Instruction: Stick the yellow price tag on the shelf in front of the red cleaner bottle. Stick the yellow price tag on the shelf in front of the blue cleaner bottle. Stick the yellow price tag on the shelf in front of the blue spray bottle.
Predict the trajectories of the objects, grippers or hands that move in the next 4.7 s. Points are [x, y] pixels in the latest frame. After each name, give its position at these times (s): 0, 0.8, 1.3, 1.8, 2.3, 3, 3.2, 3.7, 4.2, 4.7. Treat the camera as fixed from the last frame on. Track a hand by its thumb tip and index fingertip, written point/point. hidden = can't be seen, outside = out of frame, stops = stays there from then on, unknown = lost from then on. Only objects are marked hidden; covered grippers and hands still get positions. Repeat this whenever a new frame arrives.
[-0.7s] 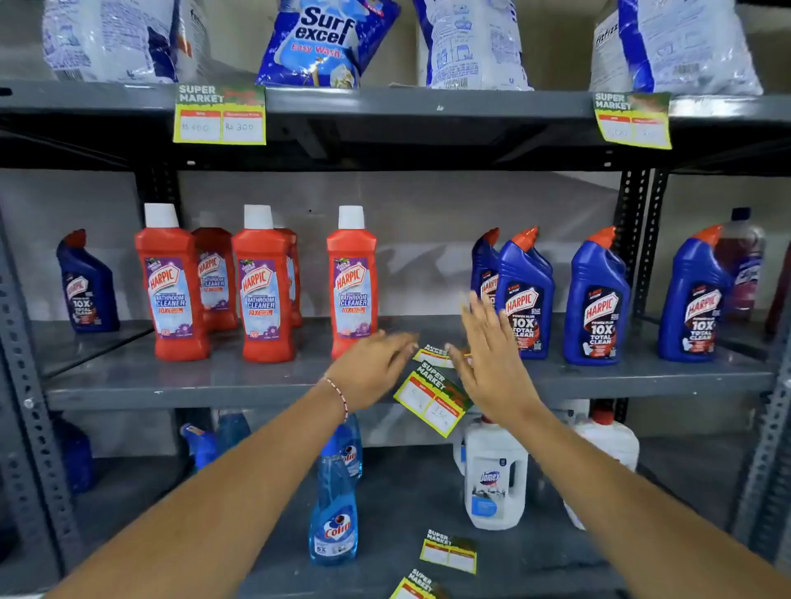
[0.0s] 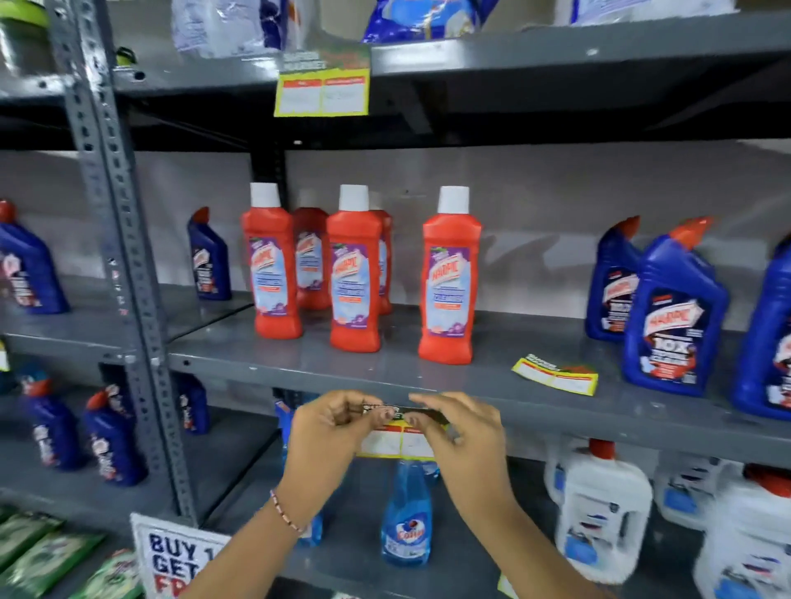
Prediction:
yellow price tag: [398, 435] [321, 401] stops
yellow price tag: [556, 374] [556, 374] [549, 373] [784, 476] outside stops
yellow price tag: hidden hidden hidden hidden hidden outside outside outside outside [326, 598]
left hand: [384, 420]/[381, 413] [293, 372]/[274, 361] [468, 368]/[470, 353] [772, 450]/[765, 447] outside/[762, 456] outside outside [320, 590]/outside [309, 577]/[294, 588] [404, 590]/outside
right hand: [412, 414]/[409, 400] [380, 376]/[380, 360] [580, 376]/[561, 364] outside outside outside/[560, 598] outside [346, 596]/outside [358, 587]/[369, 594] [544, 587]/[568, 588]

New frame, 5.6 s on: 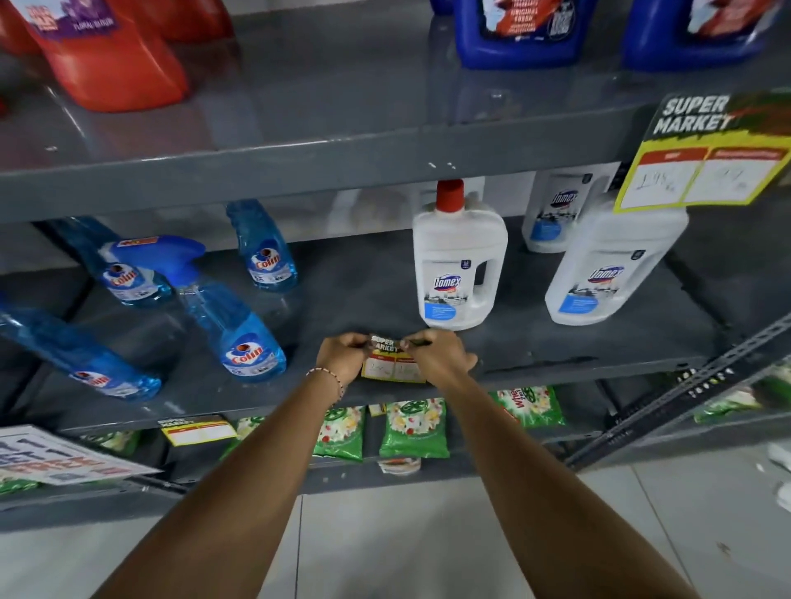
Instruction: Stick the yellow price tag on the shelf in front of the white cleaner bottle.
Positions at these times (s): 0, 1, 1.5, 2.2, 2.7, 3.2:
yellow price tag: [393, 361] [533, 415] [533, 397] [533, 400] [530, 388] [532, 401]
left hand: [372, 350]/[370, 346] [512, 401]/[506, 407] [520, 386]/[512, 390] [518, 385]/[505, 389] [513, 381]/[502, 380] [524, 390]/[503, 393]
right hand: [402, 336]/[406, 340] [548, 401]/[540, 388] [554, 386]/[557, 385] [559, 387]/[557, 387] [559, 379]/[557, 379] [556, 390]/[554, 391]

